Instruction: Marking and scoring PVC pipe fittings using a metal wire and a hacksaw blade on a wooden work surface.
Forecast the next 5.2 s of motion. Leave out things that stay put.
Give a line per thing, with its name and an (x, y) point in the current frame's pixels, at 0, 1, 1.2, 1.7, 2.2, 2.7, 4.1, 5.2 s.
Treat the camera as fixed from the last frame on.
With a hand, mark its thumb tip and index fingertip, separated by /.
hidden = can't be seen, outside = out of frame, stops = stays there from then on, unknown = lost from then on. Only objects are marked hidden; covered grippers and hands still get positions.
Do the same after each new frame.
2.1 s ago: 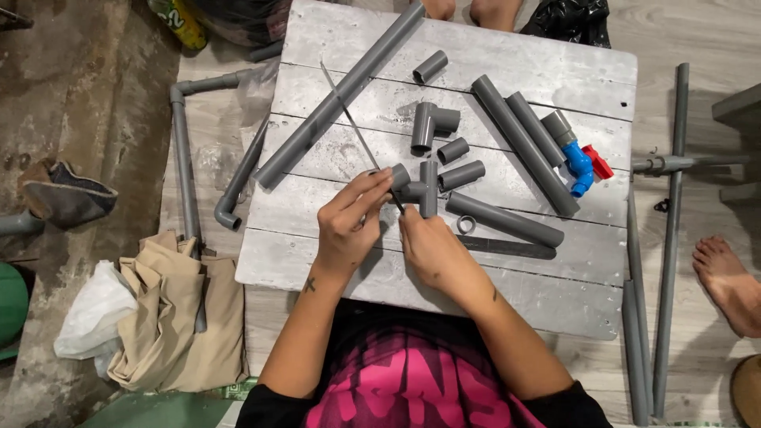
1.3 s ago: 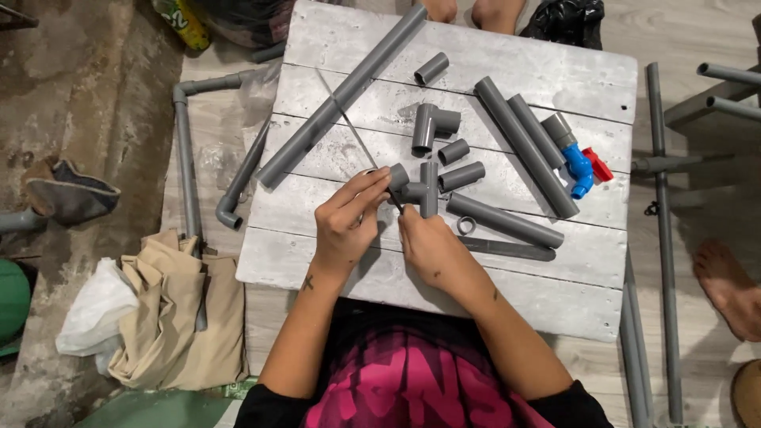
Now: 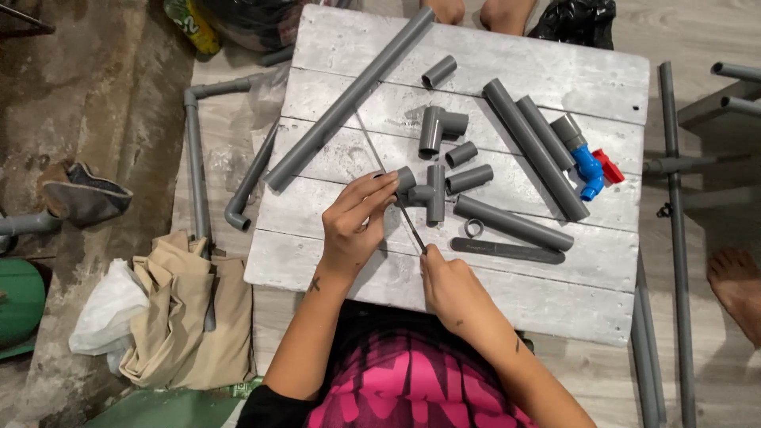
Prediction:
long hacksaw blade: (389, 181) (367, 151) (385, 177) (359, 143) (381, 179) (393, 178) (375, 146) (392, 163)
left hand: (393, 190)/(400, 179) (392, 194)/(400, 183) (393, 192)/(399, 180) (391, 192)/(396, 181) (391, 190)/(397, 178) (398, 195)/(405, 184) (399, 192)/(406, 176) (333, 195)/(342, 173)
right hand: (426, 262)/(427, 268) (408, 231)/(411, 227) (426, 261)/(430, 258) (413, 225)/(415, 229) (419, 248)/(420, 243) (432, 262)/(434, 253) (413, 222)/(415, 209) (513, 233)/(499, 220)

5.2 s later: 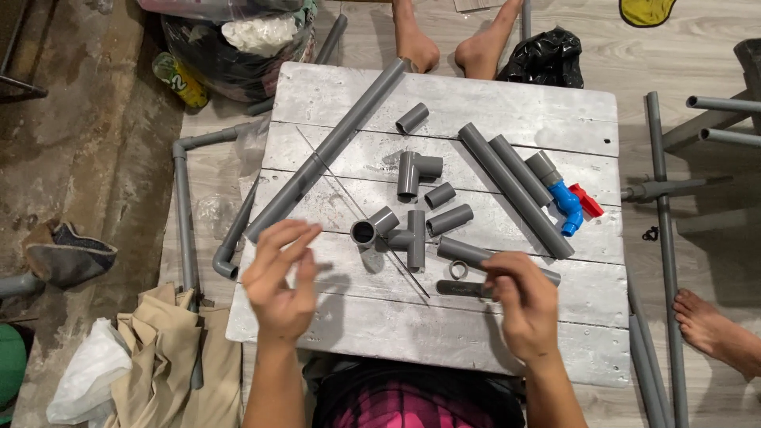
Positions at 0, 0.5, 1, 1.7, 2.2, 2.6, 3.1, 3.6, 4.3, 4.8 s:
left hand: (312, 254)/(319, 231) (229, 262)/(218, 287) (179, 286)/(202, 301) (205, 278)/(209, 327) (267, 264)/(240, 245) (244, 241)/(229, 208) (250, 252)/(248, 236) (253, 281)/(241, 303) (430, 332)/(412, 334) (442, 322)/(435, 314)
right hand: (499, 279)/(483, 266) (600, 264)/(588, 311) (636, 269)/(603, 313) (595, 289)/(599, 291) (587, 254)/(576, 296) (587, 256)/(568, 266) (565, 257)/(550, 234) (533, 276)/(529, 282) (387, 317)/(378, 305) (393, 294)/(387, 278)

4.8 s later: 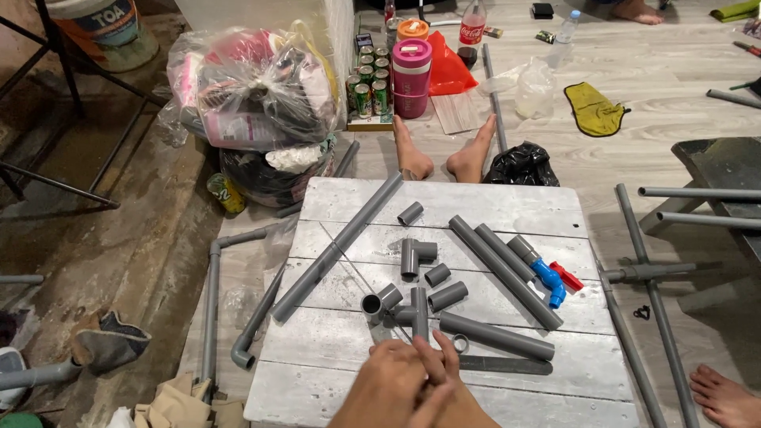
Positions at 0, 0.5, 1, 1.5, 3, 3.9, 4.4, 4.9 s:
long hacksaw blade: (373, 294) (373, 294) (360, 284) (348, 269) (386, 262) (479, 250) (512, 253) (504, 263)
large grey PVC tee fitting: (378, 304) (378, 304) (377, 325) (373, 317) (368, 315) (398, 352) (417, 364) (399, 353)
left hand: (445, 392)/(439, 385) (387, 343)/(380, 309) (381, 347)/(383, 334) (381, 339)/(372, 321) (390, 350)/(395, 344) (394, 364)/(385, 323) (420, 396)/(411, 343) (403, 381)/(402, 347)
right hand: (401, 374)/(395, 357) (403, 380)/(395, 345) (397, 389)/(386, 360) (409, 379)/(388, 350) (468, 360)/(451, 329) (445, 379)/(443, 347) (441, 405)/(448, 364) (447, 391)/(446, 355)

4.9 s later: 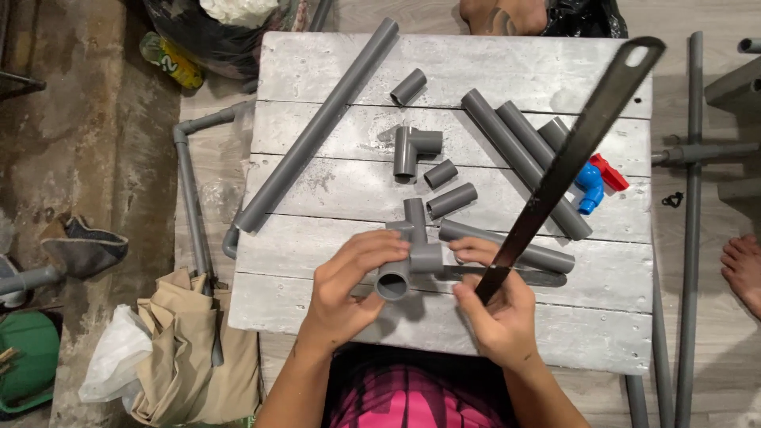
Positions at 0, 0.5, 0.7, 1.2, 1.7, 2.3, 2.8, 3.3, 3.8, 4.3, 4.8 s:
long hacksaw blade: (568, 170) (439, 198) (445, 195) (414, 210) (327, 225) (330, 216) (332, 217) (334, 216) (346, 218) (355, 207) (364, 207)
large grey PVC tee fitting: (402, 266) (362, 260) (366, 267) (356, 258) (344, 247) (336, 240) (340, 233) (341, 232) (352, 231) (365, 226) (364, 221)
left hand: (407, 286)/(406, 254) (381, 292)/(377, 289) (382, 292)/(378, 297) (371, 279)/(365, 279) (350, 276)/(338, 243) (341, 249)/(320, 219) (340, 250)/(329, 222) (336, 248)/(332, 222) (343, 247)/(337, 225) (357, 243)/(353, 220) (338, 245)/(323, 212)
right hand: (456, 291)/(459, 256) (442, 295)/(434, 285) (444, 295)/(435, 283) (435, 299)/(424, 286) (393, 307)/(384, 281) (390, 321)/(385, 275) (396, 314)/(396, 290) (396, 311)/(396, 294) (405, 305)/(409, 289) (416, 294)/(417, 272) (417, 288)/(416, 256)

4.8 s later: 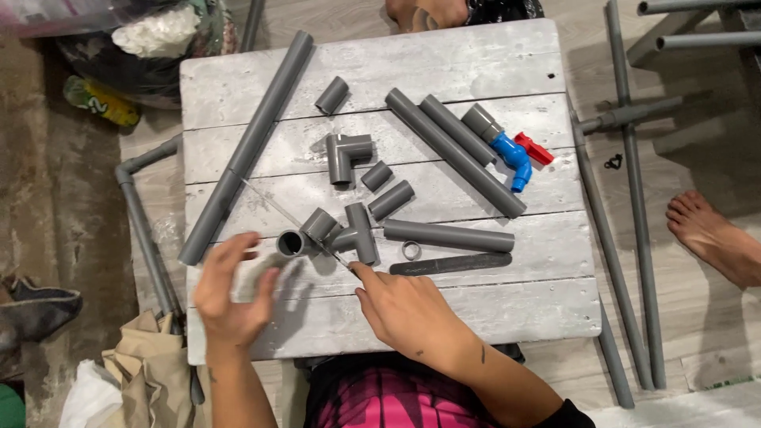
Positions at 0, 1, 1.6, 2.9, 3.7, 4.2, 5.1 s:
long hacksaw blade: (295, 222) (283, 231) (277, 218) (292, 229) (293, 235) stops
long grey PVC pipe: (246, 147) (222, 157) (196, 144) (232, 147) stops
left hand: (276, 265)/(251, 234) (193, 281)/(193, 277) (190, 247)/(149, 221) (239, 238)/(254, 266) (213, 240)/(227, 237) (245, 256)/(252, 253) (294, 246)/(286, 227)
right hand: (361, 293)/(356, 261) (354, 273)/(345, 252) (361, 267)/(354, 255) (364, 267)/(352, 253) (366, 270)/(357, 254) (364, 269)/(357, 253) (373, 294)/(364, 264)

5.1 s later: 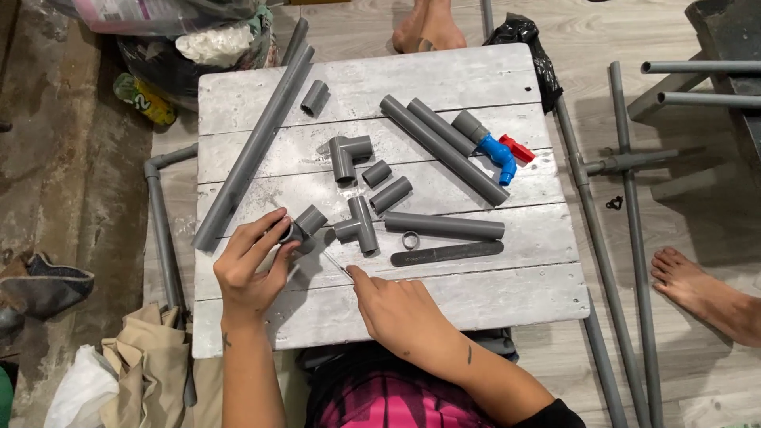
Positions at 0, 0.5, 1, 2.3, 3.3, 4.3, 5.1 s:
long hacksaw blade: (297, 232) (282, 218) (266, 201) (334, 264) (332, 264) (301, 228) (307, 227)
left hand: (294, 243)/(289, 221) (297, 250)/(292, 224) (299, 238)/(293, 223) (304, 244)/(294, 220) (308, 247)/(301, 224) (309, 241)/(300, 221) (312, 249)/(304, 226)
right hand: (362, 294)/(357, 265) (350, 286)/(351, 271) (338, 266)/(333, 253) (390, 338)/(398, 330) (384, 331)/(394, 332) (363, 295)/(360, 286) (370, 310)/(367, 285)

